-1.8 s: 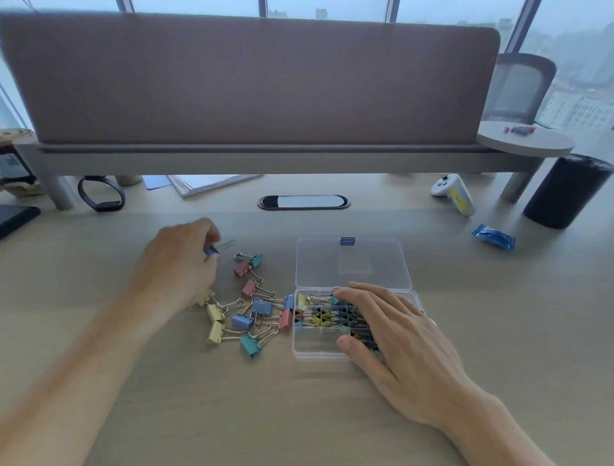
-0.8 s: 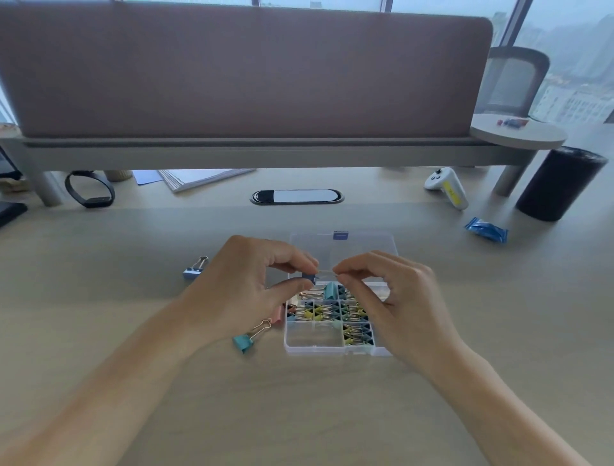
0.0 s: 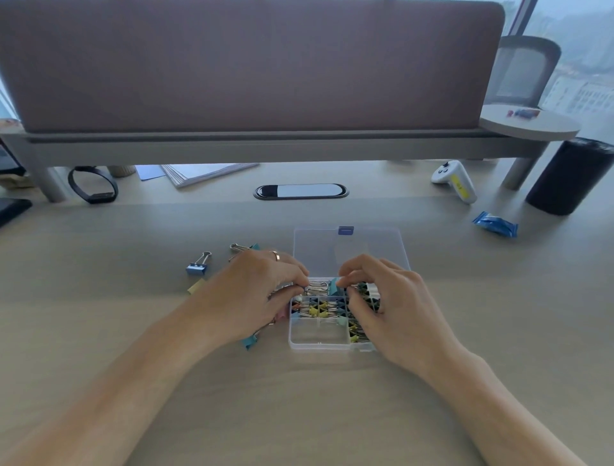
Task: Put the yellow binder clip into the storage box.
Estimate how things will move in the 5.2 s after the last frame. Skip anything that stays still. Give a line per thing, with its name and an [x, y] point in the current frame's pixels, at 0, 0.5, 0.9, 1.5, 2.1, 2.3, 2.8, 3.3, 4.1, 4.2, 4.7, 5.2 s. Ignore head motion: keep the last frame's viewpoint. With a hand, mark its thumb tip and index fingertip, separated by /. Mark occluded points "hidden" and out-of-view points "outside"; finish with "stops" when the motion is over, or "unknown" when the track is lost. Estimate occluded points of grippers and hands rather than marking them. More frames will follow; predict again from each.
blue binder clip: [299, 279] [291, 283] [281, 275] [275, 272] [295, 279] [293, 285] [287, 288] [299, 288] [303, 283] [305, 285] [309, 289] [308, 289]
left hand: [299, 292]/[310, 285] [297, 286]/[307, 284] [285, 284]/[292, 287] [280, 280]/[286, 280] [302, 285]/[304, 282] [302, 289]/[305, 288] [303, 296]/[310, 292] [295, 293]/[298, 282] [303, 285]/[301, 276] [304, 288]/[304, 277] [304, 292]/[310, 285] [304, 289]/[311, 278]
right hand: [350, 289]/[339, 275] [346, 290]/[338, 272] [340, 289]/[327, 282] [330, 289]/[323, 277] [333, 289]/[331, 280] [336, 290]/[332, 282] [331, 295]/[324, 292] [336, 293]/[329, 289] [337, 291]/[330, 278] [337, 292]/[330, 280] [338, 292]/[331, 290] [337, 292]/[331, 287]

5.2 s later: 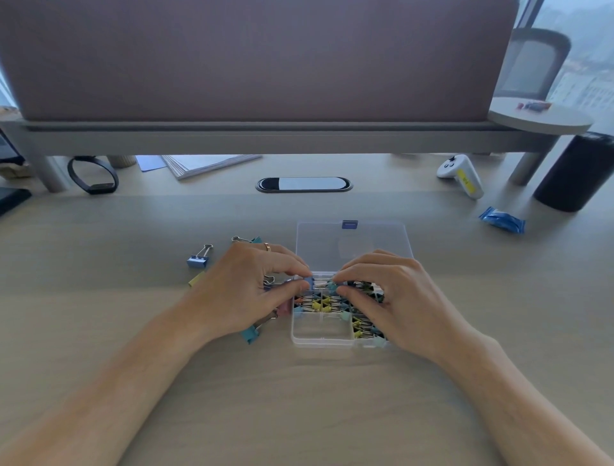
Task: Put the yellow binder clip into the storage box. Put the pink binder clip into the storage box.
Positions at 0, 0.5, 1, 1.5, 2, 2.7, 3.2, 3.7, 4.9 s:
blue binder clip: hidden hidden [287, 287] [287, 287] [288, 291] [287, 286] [379, 239] hidden [379, 285]
left hand: [307, 283]/[315, 272] [308, 282]/[313, 273] [219, 240]/[235, 233] [287, 295]/[289, 281] [290, 278]/[292, 281] [292, 291]/[288, 284] [378, 244]/[382, 211] [397, 265]/[386, 270] [249, 216]/[284, 221]
right hand: [341, 286]/[334, 281] [340, 286]/[334, 280] [434, 246]/[413, 252] [428, 248]/[396, 259] [424, 250]/[393, 263] [414, 259]/[391, 269] [395, 260]/[392, 245] [396, 277]/[394, 279] [404, 280]/[382, 293]

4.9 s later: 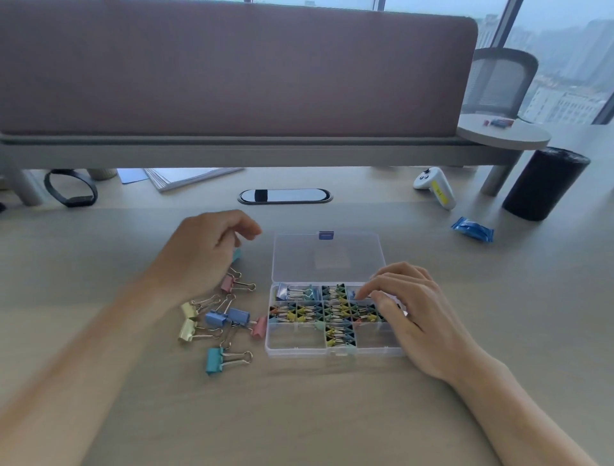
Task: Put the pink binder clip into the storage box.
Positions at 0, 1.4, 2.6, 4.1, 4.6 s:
pink binder clip: [227, 283] [247, 258] [228, 345] [233, 318] [233, 318]
yellow binder clip: [189, 309] [189, 309] hidden [194, 307] [213, 260]
left hand: [226, 229]/[261, 233] [255, 260]/[271, 244] [251, 325]/[243, 350] [199, 313]/[203, 302] [217, 272]/[223, 261]
right hand: [376, 289]/[356, 302] [379, 288]/[359, 301] [379, 288]/[358, 300] [379, 288]/[358, 301] [386, 279]/[364, 289]

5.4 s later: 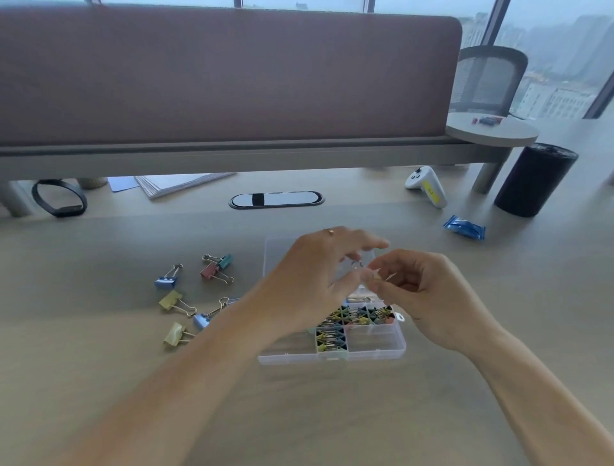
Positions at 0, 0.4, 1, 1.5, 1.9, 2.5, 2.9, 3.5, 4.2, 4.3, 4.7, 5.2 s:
pink binder clip: [209, 271] [209, 271] [209, 271] [209, 271] [209, 271] [209, 274] [209, 276] [329, 264] hidden hidden hidden [351, 295]
left hand: [368, 267]/[387, 244] [363, 290]/[373, 278] [361, 285]/[373, 280] [350, 285]/[367, 276] [344, 283]/[365, 277] [229, 249]/[244, 248] [198, 278]/[216, 276] [335, 279]/[341, 264] [361, 290]/[363, 285] [362, 291]/[363, 285] [364, 295]/[363, 288] [343, 290]/[361, 296]
right hand: [368, 282]/[369, 275] [372, 279]/[379, 280] [372, 281]/[380, 284] [373, 279]/[376, 281] [370, 280]/[369, 278] [375, 286]/[371, 278] [376, 286]/[370, 279] [379, 242]/[372, 254] [382, 268]/[378, 275] [378, 276]/[376, 280] [374, 282]/[375, 285] [373, 287]/[376, 284]

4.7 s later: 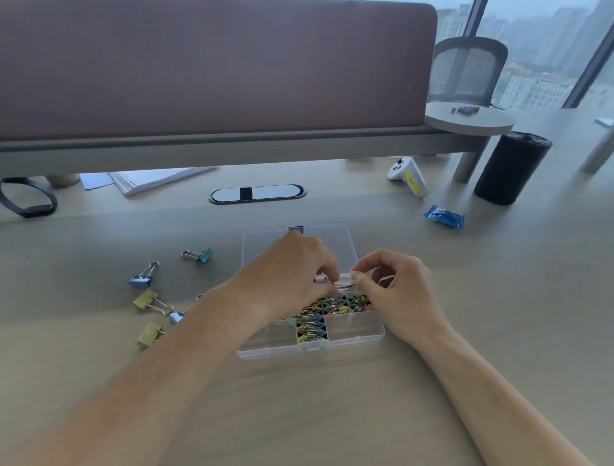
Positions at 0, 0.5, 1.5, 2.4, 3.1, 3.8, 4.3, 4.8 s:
blue binder clip: [141, 281] [141, 281] [141, 281] [141, 281] [141, 281] [159, 282] [172, 283] [246, 268]
left hand: [343, 286]/[342, 279] [322, 282]/[340, 288] [334, 284]/[340, 285] [334, 283]/[337, 279] [328, 277]/[334, 277] [147, 246]/[172, 227] [172, 276]/[183, 267] [197, 287]/[207, 259]
right hand: [354, 273]/[354, 276] [352, 278]/[355, 275] [364, 265]/[348, 288] [361, 263]/[349, 286] [361, 268]/[345, 291] [360, 266]/[344, 289] [363, 264]/[345, 289] [365, 262]/[347, 287]

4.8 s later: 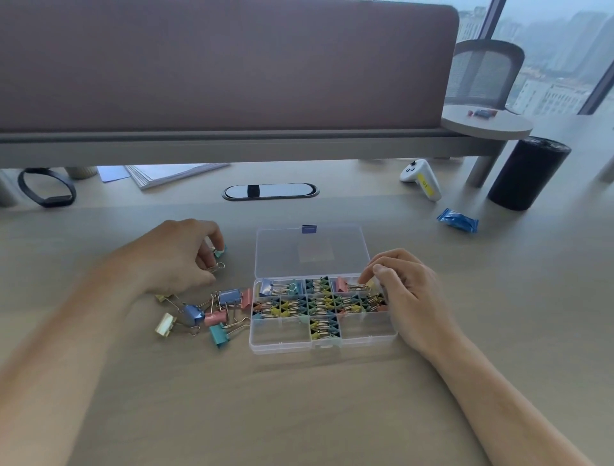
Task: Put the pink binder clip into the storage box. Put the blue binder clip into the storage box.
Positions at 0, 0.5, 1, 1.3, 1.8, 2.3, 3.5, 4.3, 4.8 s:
blue binder clip: [263, 264] [361, 249] [378, 269] [368, 268] [370, 279] stops
left hand: [211, 281]/[222, 254] [370, 254]/[396, 223] [366, 266]/[367, 256] [364, 267]/[363, 258] [366, 280]/[363, 270] [341, 279]/[359, 269] [347, 274]/[360, 270] [333, 257]/[349, 250] [218, 297]/[221, 285]
right hand: [378, 263]/[360, 286] [369, 253]/[350, 256] [375, 255]/[376, 259] [372, 260]/[374, 255] [372, 285]/[364, 273] [375, 285]/[360, 274] [381, 286]/[363, 281] [380, 278]/[364, 273] [384, 268]/[364, 269]

